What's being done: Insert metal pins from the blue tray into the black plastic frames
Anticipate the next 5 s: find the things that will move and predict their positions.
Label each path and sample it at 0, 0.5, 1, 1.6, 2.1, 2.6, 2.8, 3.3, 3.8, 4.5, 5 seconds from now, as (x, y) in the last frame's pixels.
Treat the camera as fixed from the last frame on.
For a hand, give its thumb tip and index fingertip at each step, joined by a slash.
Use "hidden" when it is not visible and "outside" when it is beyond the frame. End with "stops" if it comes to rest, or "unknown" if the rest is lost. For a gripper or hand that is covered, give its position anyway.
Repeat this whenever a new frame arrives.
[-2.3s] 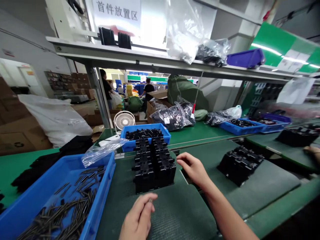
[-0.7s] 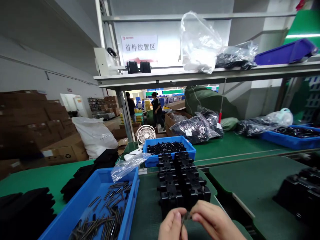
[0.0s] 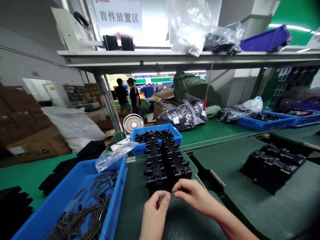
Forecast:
bunch of metal pins: (164, 197) (164, 198) (161, 196) (159, 195) (158, 193) (158, 191) (165, 192) (165, 189) (160, 187) (152, 187) (152, 186)
right hand: (176, 194)/(174, 195) (170, 198)/(173, 195) (175, 211)/(176, 199) (182, 156)/(181, 160) (171, 179)/(167, 170) (174, 154)/(174, 156) (182, 146)/(182, 147) (179, 149)/(178, 151) (172, 154)/(171, 156) (152, 180)/(155, 184) (155, 181)/(152, 184)

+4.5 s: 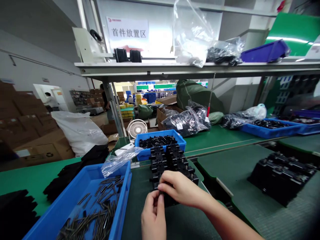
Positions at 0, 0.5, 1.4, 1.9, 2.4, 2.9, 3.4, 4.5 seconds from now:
bunch of metal pins: (159, 193) (159, 192) (157, 194) (156, 192) (158, 191) (152, 187) (155, 188) (155, 189)
left hand: (162, 194)/(162, 193) (161, 192)/(164, 193) (161, 192)/(161, 193) (152, 187)/(155, 187) (161, 189)/(162, 189) (154, 189)/(157, 188) (156, 189)/(158, 188) (155, 192)/(153, 185)
right hand: (160, 186)/(163, 189) (162, 186)/(160, 189) (161, 188)/(162, 189) (161, 186)/(162, 189) (161, 183)/(161, 187) (166, 173)/(164, 175) (160, 186)/(156, 182) (161, 170)/(158, 171)

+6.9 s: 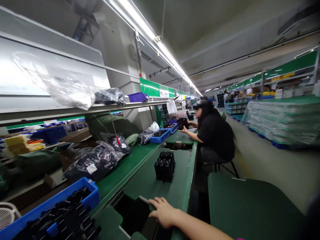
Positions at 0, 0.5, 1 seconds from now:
stack of black plastic frames: (62, 225) (62, 225) outside
stack of black plastic frames: (165, 166) (170, 156) (165, 158)
green conveyor pallet: (161, 181) (168, 168) (165, 166)
right hand: (157, 224)/(149, 218) (168, 199)/(161, 194) outside

